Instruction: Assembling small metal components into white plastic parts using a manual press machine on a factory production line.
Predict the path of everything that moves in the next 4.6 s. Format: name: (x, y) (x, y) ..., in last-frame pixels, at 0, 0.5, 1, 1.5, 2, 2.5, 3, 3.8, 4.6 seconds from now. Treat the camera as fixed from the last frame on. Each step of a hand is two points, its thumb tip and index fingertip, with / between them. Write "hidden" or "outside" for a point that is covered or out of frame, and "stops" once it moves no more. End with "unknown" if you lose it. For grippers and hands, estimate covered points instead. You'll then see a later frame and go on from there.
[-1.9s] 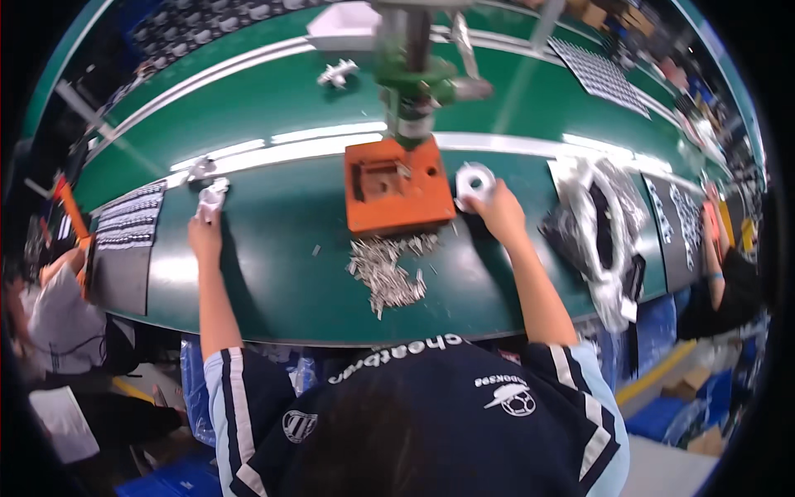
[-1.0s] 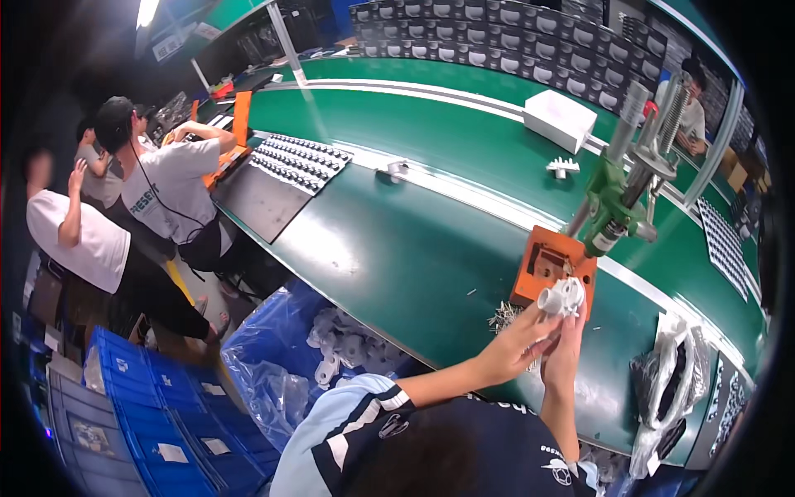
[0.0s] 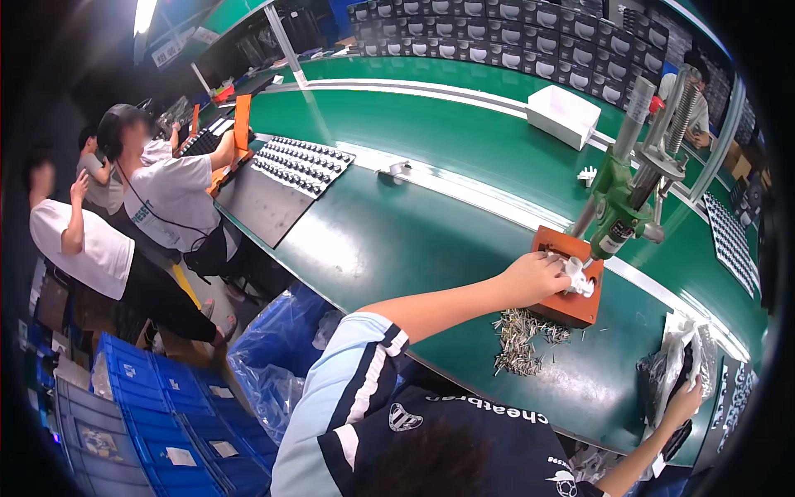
white plastic part with tube socket: (566, 270) (574, 265) (566, 267) (552, 261) (556, 260) (558, 263) (559, 259) hidden (562, 259)
white plastic plate with round hole: (580, 282) (583, 278) (578, 281) (563, 278) (567, 279) (568, 280) (566, 276) hidden (571, 280)
small black round piece: hidden hidden hidden (600, 281) (584, 266) (582, 271) stops
left hand: (554, 283)/(558, 278) (559, 284)/(562, 274) (556, 318)/(565, 279) (549, 315)/(558, 278) stops
right hand: (690, 382)/(698, 376) (677, 388)/(678, 387) (681, 394)/(680, 395) (601, 282)/(602, 280) (585, 262)/(585, 261) (582, 275)/(587, 269) (576, 291)/(578, 279) (578, 339)/(581, 336) (578, 265)/(579, 261)

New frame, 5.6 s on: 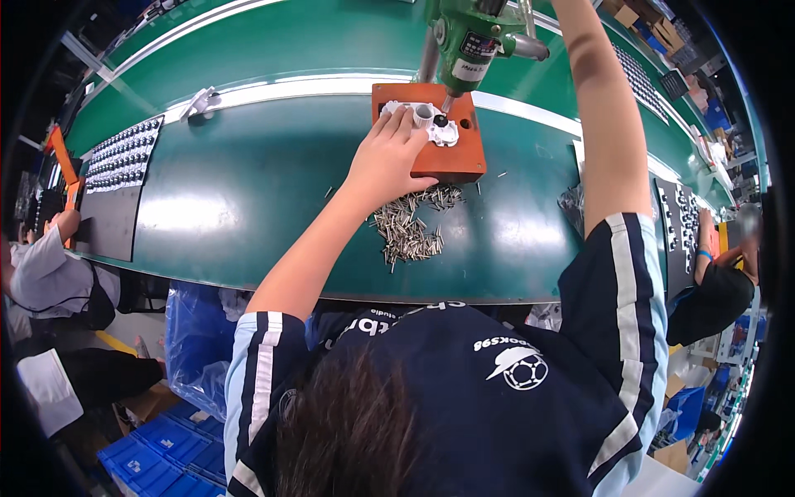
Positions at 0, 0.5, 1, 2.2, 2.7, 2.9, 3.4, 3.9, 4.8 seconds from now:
white plastic part with tube socket: (422, 116) (405, 119) (413, 116) (329, 53) stops
white plastic plate with round hole: (442, 132) (426, 134) (435, 133) (333, 59) stops
white plastic part with tube socket: (200, 102) (200, 102) (200, 102) (198, 90) (198, 150) (199, 137) stops
press lever with red knob: (527, 12) (585, 57) hidden outside outside outside outside outside hidden
left hand: (429, 177)/(423, 127) (445, 178)/(443, 134) (422, 129)/(417, 100) (206, 101)/(196, 87) (208, 169)/(190, 154) (229, 194)/(221, 188) (422, 297)/(411, 300) (456, 294)/(444, 294) (373, 328)/(373, 323)
right hand: outside (669, 105)/(669, 101) outside (538, 238)/(542, 230) (533, 233)/(536, 227) (541, 234)/(541, 230) (561, 353)/(557, 350) (487, 295)/(526, 295) (541, 318)/(538, 326)

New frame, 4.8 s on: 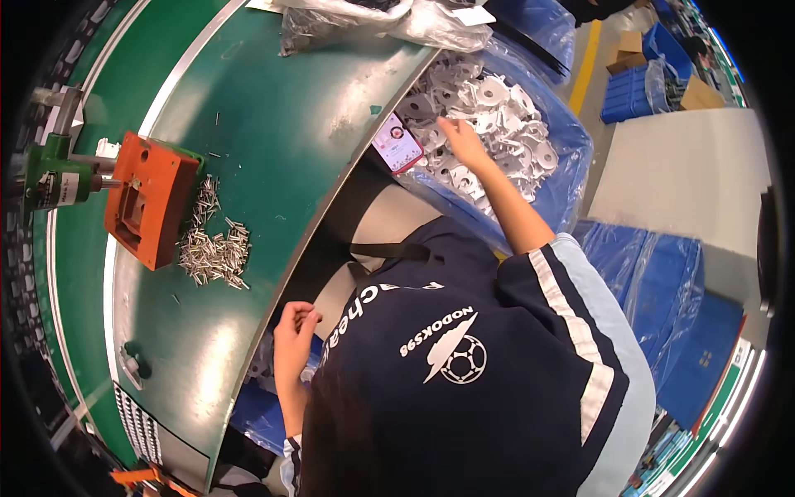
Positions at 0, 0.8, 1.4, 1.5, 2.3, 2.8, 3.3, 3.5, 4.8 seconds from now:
bunch of white plastic plates: (491, 130) (491, 130) (506, 133) (504, 135) (492, 137) (493, 140) (501, 146) (489, 140) (490, 137)
left hand: (313, 312)/(311, 309) (348, 255)/(347, 251) (472, 126)/(451, 109) (469, 123)/(444, 103) (438, 109)/(405, 124) (451, 119)/(423, 138) (457, 119)/(429, 134) (445, 118)/(410, 126) (436, 113)/(435, 128)
right hand: (437, 119)/(450, 123) (476, 102)/(504, 82) (543, 129)/(553, 136) (543, 139)/(553, 149) (532, 139)/(521, 155) (533, 150)/(519, 165) (539, 170)/(526, 171) (528, 165)/(515, 165) (531, 171)/(519, 172)

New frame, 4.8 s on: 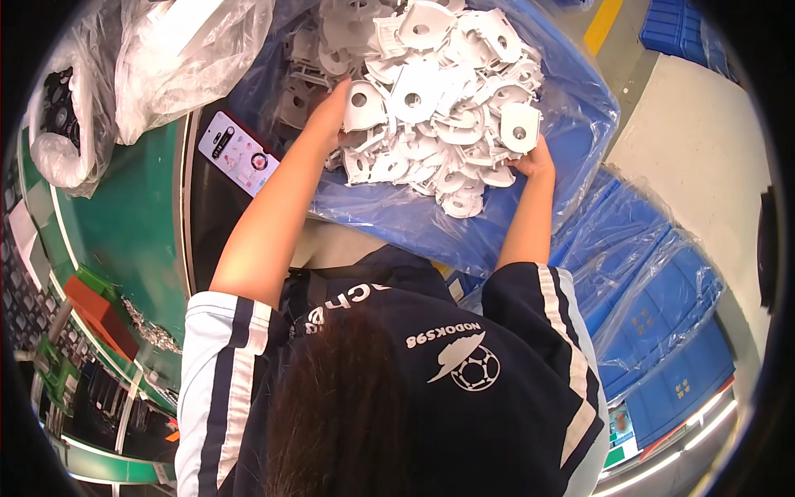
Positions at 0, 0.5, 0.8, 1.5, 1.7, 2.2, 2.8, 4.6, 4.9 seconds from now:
bunch of white plastic plates: (437, 102) (443, 106) (451, 108) (440, 109) (448, 108) (450, 112) (446, 114) (431, 129) (423, 130)
left hand: (353, 72)/(364, 86) (364, 81)/(355, 98) (385, 83)/(365, 97) (386, 85)/(378, 104) (392, 93)/(383, 111) (404, 105)/(381, 111) (386, 93)/(356, 89) (376, 97)/(373, 95) (381, 92)/(376, 93)
right hand: (524, 123)/(507, 123) (523, 117)/(504, 116) (515, 113)/(496, 113) (498, 102)/(492, 101) (498, 102)/(493, 100) (504, 103)/(497, 100) (496, 99)/(484, 99) (445, 94)/(444, 86) (435, 110)/(445, 85)

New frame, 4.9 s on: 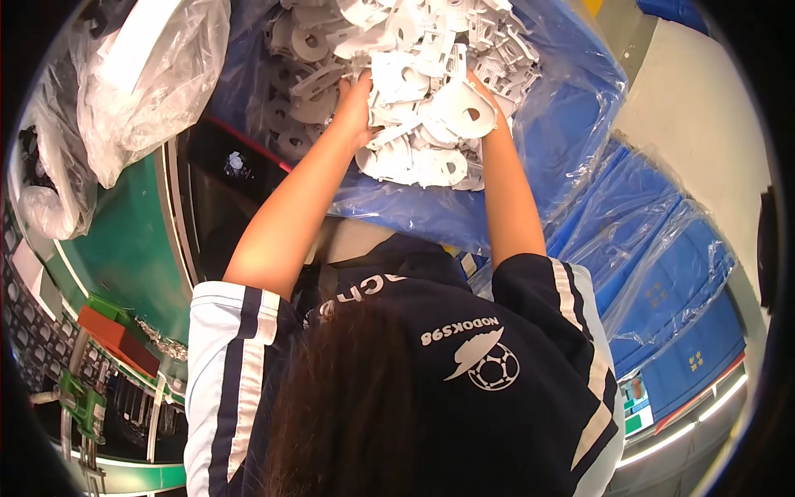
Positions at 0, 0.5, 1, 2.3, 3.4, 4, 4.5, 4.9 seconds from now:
bunch of white plastic plates: (420, 106) (453, 121) (543, 117) (51, 295) (95, 284) (90, 307) (97, 257) (105, 200)
left hand: (371, 73)/(366, 74) (402, 88)/(397, 79) (506, 74)/(465, 51) (49, 315)/(46, 281) (109, 322)/(92, 308) (195, 343)/(140, 346) (223, 275)/(139, 282) (204, 270)/(141, 269)
right hand: (431, 85)/(438, 58) (482, 73)/(459, 74) (579, 85)/(548, 68) unknown

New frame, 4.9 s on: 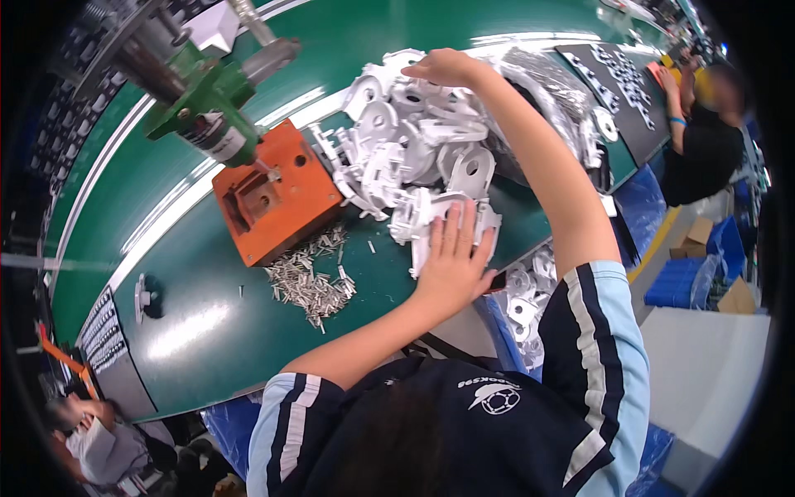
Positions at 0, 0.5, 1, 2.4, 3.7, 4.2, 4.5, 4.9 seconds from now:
white plastic plate with round hole: (605, 123) (606, 124) (607, 125) (582, 92) hidden hidden hidden hidden
pile of small metal pins: (311, 280) (311, 280) (311, 280) (292, 279) (307, 276) (307, 282) (308, 281) (299, 283)
left hand: (486, 273)/(488, 229) (483, 276)/(493, 234) (447, 305)/(450, 269) (388, 288)/(357, 248) (214, 197)/(211, 197) (196, 257)/(211, 232) (212, 252)/(213, 228) (246, 272)/(222, 254)
right hand: (399, 71)/(412, 72) (579, 75)/(587, 70) (597, 125)/(606, 129) (568, 106)/(585, 101) (331, 295)/(333, 228) (317, 279)/(324, 214) (319, 277)/(322, 219) (322, 309)/(318, 246)

